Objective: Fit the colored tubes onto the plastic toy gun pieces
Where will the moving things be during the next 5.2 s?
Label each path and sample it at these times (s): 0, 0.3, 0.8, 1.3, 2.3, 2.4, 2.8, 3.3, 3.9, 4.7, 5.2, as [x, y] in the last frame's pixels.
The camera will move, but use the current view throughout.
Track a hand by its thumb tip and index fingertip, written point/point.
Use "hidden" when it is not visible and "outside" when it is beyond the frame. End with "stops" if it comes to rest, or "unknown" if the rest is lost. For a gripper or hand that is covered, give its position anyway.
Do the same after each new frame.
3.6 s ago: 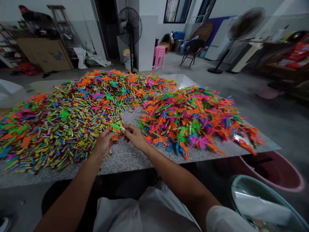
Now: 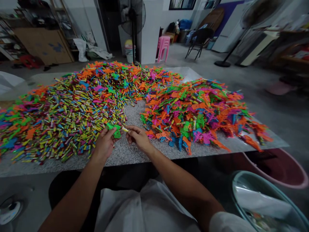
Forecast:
pink and blue toy gun piece: hidden hidden hidden hidden hidden hidden [95, 97] [117, 133] [119, 138] [119, 140] [122, 139]
shiny yellowish tube: hidden hidden hidden hidden hidden [121, 128] [124, 135] [123, 131] [132, 129] [127, 136] [129, 138]
left hand: [117, 127]/[116, 126] [119, 127]/[118, 126] [119, 128]/[118, 128] [122, 130]/[121, 131] [107, 92]/[103, 88] [106, 92]/[104, 90] [98, 95]/[98, 96] [109, 124]/[115, 125] [122, 133]/[119, 132] [120, 134]/[118, 132] [125, 132]/[123, 132]
right hand: [128, 131]/[124, 127] [129, 131]/[125, 128] [129, 133]/[124, 132] [129, 138]/[124, 138] [123, 130]/[122, 126] [122, 131]/[121, 129] [127, 140]/[126, 138] [123, 133]/[125, 133] [130, 130]/[131, 131] [128, 140]/[127, 137] [131, 143]/[126, 138]

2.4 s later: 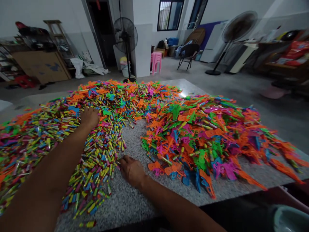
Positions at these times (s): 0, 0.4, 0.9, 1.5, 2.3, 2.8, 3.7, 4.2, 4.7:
pink and blue toy gun piece: hidden [85, 126] [113, 177] [116, 192] [115, 192] [120, 186] hidden hidden hidden
shiny yellowish tube: [118, 162] [122, 172] [121, 177] [132, 174] [127, 185] [129, 184] hidden hidden hidden
left hand: [99, 116]/[97, 113] [89, 124]/[90, 124] [102, 166]/[110, 163] [119, 186]/[115, 178] [117, 183]/[114, 178] [124, 176]/[121, 174] [101, 112]/[93, 105] [78, 96]/[68, 97] [83, 108]/[78, 105]
right hand: [120, 167]/[118, 164] [127, 180]/[126, 177] [121, 182]/[123, 179] [130, 178]/[131, 176] [128, 193]/[127, 187] [132, 192]/[125, 184] [129, 169]/[127, 168] unknown

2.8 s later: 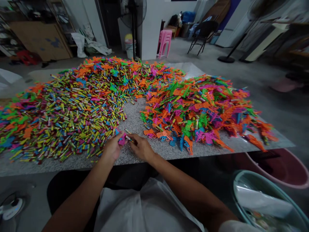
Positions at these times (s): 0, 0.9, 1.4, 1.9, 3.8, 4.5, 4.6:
pale green tube: hidden [127, 131] [127, 131] [127, 131] [129, 128] [138, 124] [139, 125]
left hand: [125, 132]/[122, 132] [106, 86]/[99, 79] [85, 69]/[76, 70] [90, 81]/[85, 79] unknown
right hand: [130, 143]/[125, 137] [129, 132]/[127, 132] unknown

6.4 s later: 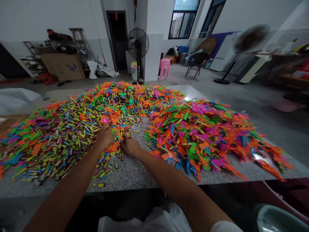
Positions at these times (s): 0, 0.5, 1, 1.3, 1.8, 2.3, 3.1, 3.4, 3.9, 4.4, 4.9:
orange toy gun piece: hidden [102, 132] [101, 136] [115, 142] [120, 144] [122, 147] [135, 149] hidden hidden hidden hidden
pink-tipped tube: hidden hidden [123, 162] [126, 147] [130, 149] [131, 149] [141, 147] hidden hidden hidden hidden
orange and green toy gun piece: hidden hidden hidden hidden hidden hidden hidden [113, 135] [108, 131] [122, 152] [122, 157]
left hand: [115, 133]/[110, 128] [105, 132]/[103, 134] [101, 133]/[100, 134] [117, 141]/[113, 135] [123, 143]/[119, 137] [125, 145]/[121, 139] [124, 146]/[123, 140] [115, 136]/[112, 130] [113, 134]/[109, 133] [120, 151]/[116, 156] [122, 155]/[119, 159]
right hand: [122, 144]/[124, 140] [123, 150]/[123, 146] [125, 163]/[124, 162] [125, 149]/[126, 148] [132, 149]/[129, 149] [134, 149]/[131, 150] [144, 141]/[142, 144] [149, 128]/[147, 127] [125, 144]/[126, 143] [127, 145]/[125, 143] [128, 150]/[126, 149]

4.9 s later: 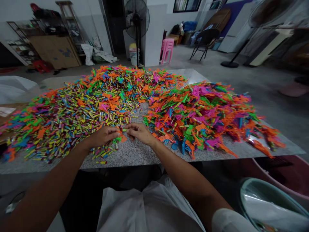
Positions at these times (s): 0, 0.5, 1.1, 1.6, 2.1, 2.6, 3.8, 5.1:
orange and green toy gun piece: [121, 137] [121, 144] hidden hidden hidden hidden hidden hidden
yellow-green tube: [126, 127] [126, 137] hidden hidden hidden hidden hidden hidden
orange toy gun piece: hidden hidden [113, 130] [108, 127] [114, 128] [116, 129] [120, 131] [187, 89]
orange and pink toy gun piece: hidden hidden [103, 106] [103, 106] [103, 106] [103, 106] [103, 106] [101, 120]
left hand: [121, 135]/[117, 139] [122, 136]/[121, 140] [115, 133]/[112, 128] [110, 128]/[107, 125] [118, 129]/[116, 127] [118, 130]/[118, 128] [125, 134]/[124, 132] [104, 117]/[102, 113]
right hand: [126, 131]/[124, 130] [130, 137]/[128, 138] [123, 139]/[119, 136] [122, 133]/[122, 132] [125, 131]/[123, 129] [126, 131]/[124, 130] [128, 128]/[128, 130] [124, 131]/[125, 132]

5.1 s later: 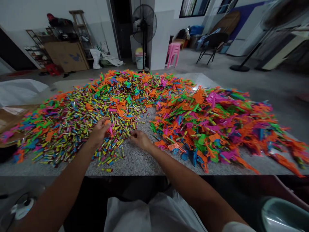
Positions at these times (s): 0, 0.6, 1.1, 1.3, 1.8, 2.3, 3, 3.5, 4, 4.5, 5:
orange and pink toy gun piece: [109, 126] [127, 134] [137, 142] [136, 144] [135, 144] [135, 145] [135, 151] hidden hidden hidden hidden
yellow tube: [131, 135] [137, 137] [138, 133] [138, 134] [139, 136] [139, 136] [140, 144] hidden hidden hidden hidden
orange toy gun piece: hidden hidden hidden hidden hidden hidden hidden [119, 110] [117, 111] [125, 135] [126, 134]
small dark tube: hidden hidden hidden hidden hidden hidden hidden hidden [129, 135] [132, 134] [139, 134]
left hand: [112, 123]/[110, 118] [132, 133]/[126, 129] [136, 139]/[133, 142] [137, 141]/[132, 145] [136, 142]/[131, 145] [136, 142]/[130, 146] [138, 146]/[134, 149] [122, 112]/[117, 109] [120, 113]/[117, 112] [127, 133]/[125, 132] [130, 134]/[128, 132]
right hand: [131, 137]/[132, 138] [139, 138]/[142, 135] [142, 132]/[138, 129] [142, 134]/[138, 132] [142, 137]/[138, 133] [141, 137]/[137, 133] [142, 146]/[138, 144] [161, 122]/[158, 121] [128, 141]/[129, 139] [130, 137]/[130, 138] [139, 136]/[138, 134]

